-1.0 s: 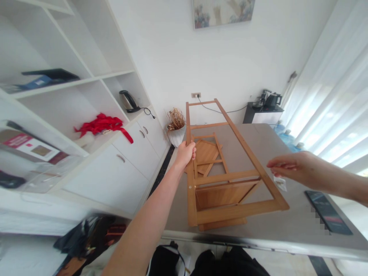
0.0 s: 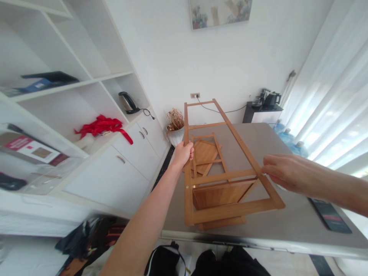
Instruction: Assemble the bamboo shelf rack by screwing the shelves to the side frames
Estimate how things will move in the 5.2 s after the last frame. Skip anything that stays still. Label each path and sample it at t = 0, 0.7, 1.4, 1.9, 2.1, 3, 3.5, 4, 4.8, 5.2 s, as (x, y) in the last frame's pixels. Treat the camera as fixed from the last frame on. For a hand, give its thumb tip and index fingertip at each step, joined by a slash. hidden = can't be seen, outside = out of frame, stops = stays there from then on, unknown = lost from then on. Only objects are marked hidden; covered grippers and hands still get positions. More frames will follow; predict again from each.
partly assembled bamboo rack: (223, 176) (224, 171) (224, 171) (224, 171) (224, 171) (224, 169) (223, 166) stops
small metal hex key: hidden (254, 170) (261, 169) (265, 172) (267, 171) (270, 173) (270, 167) stops
left hand: (195, 144)/(192, 145) (220, 145)/(219, 146) (261, 170)/(256, 180) (265, 172)/(258, 182) (266, 172)/(259, 183) (260, 179)/(259, 183) (266, 170)/(258, 177) (266, 170)/(257, 177) (263, 168)/(257, 175) (260, 167)/(256, 172)

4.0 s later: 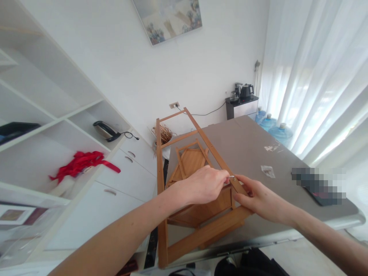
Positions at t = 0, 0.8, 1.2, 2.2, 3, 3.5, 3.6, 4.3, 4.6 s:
partly assembled bamboo rack: (198, 180) (198, 179) (199, 179) (198, 193) (196, 193) (195, 193) (194, 194) (196, 192) (196, 191)
small metal hex key: (232, 176) (233, 174) (233, 175) (226, 175) (220, 176) (218, 176) (217, 175) hidden hidden
left hand: (229, 181)/(223, 189) (226, 179)/(223, 187) (225, 177)/(223, 183) (221, 175)/(221, 181) (220, 177)/(219, 184) (220, 185)/(221, 191) (220, 185)/(220, 191) (219, 187)/(218, 193) (218, 188)/(216, 194)
right hand: (236, 196)/(227, 184) (236, 196)/(228, 183) (236, 191)/(231, 184) (233, 175)/(243, 183) (225, 175)/(238, 185) (221, 176)/(234, 185) (220, 175)/(234, 185) (222, 172)/(233, 181) (226, 173)/(235, 182)

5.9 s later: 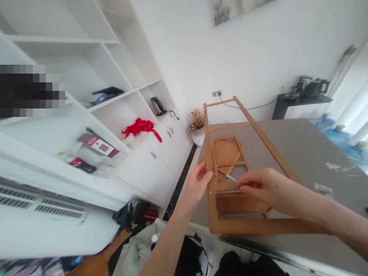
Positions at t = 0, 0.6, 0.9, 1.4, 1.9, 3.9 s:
partly assembled bamboo rack: (250, 184) (250, 184) (248, 189) (247, 196) stops
small metal hex key: (232, 179) (201, 197) (199, 204) (196, 204) (192, 205) (195, 199)
left hand: (211, 173)/(209, 164) (203, 200)/(205, 195) (191, 204)/(200, 207) (190, 204)/(190, 219) (188, 206)/(190, 219) (197, 192)/(193, 203)
right hand: (242, 187)/(244, 196) (211, 195)/(217, 207) (210, 201)/(214, 212) (205, 202)/(212, 214) (199, 205)/(209, 219) (199, 212)/(198, 209)

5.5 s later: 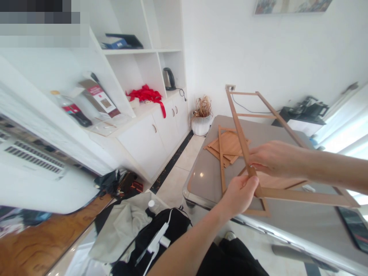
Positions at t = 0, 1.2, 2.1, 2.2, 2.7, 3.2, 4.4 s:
partly assembled bamboo rack: (286, 170) (282, 171) (285, 169) (287, 169) (291, 163) (290, 163) (285, 163)
small metal hex key: hidden (261, 176) (253, 174) (253, 174) (250, 167) (247, 161) (242, 162)
left hand: (255, 179)/(253, 195) (262, 180)/(248, 191) (263, 174)/(254, 187) (259, 172)/(256, 187) (258, 166)/(255, 182) (251, 169)/(246, 181) (250, 175)/(245, 186)

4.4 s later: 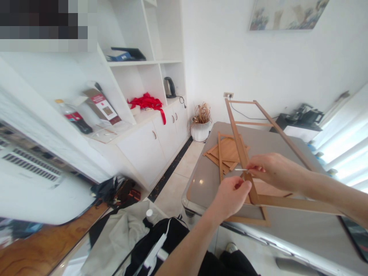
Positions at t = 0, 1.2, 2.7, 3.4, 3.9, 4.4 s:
partly assembled bamboo rack: (282, 172) (280, 173) (280, 172) (277, 168) (275, 165) (274, 164)
left hand: (249, 184)/(243, 195) (240, 169)/(237, 183) (243, 166)/(236, 175) (244, 164)/(235, 168) (245, 160)/(236, 164) (248, 181)/(241, 193)
right hand: (250, 170)/(251, 176) (248, 170)/(249, 175) (248, 170)/(256, 177) (249, 167)/(244, 170) (253, 168)/(246, 170) unknown

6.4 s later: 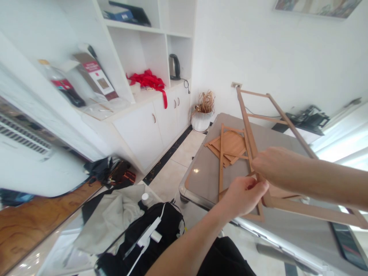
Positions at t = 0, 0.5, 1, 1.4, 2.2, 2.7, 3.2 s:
partly assembled bamboo rack: (298, 170) (296, 171) (304, 172) (308, 174) (300, 170) stops
small metal hex key: hidden hidden (270, 161) (274, 164) (265, 168) hidden hidden
left hand: (267, 183)/(256, 199) (273, 172)/(260, 188) (282, 172)/(283, 187) (255, 165)/(255, 169) (255, 163)/(266, 173) (264, 161)/(263, 172) (262, 162)/(259, 171)

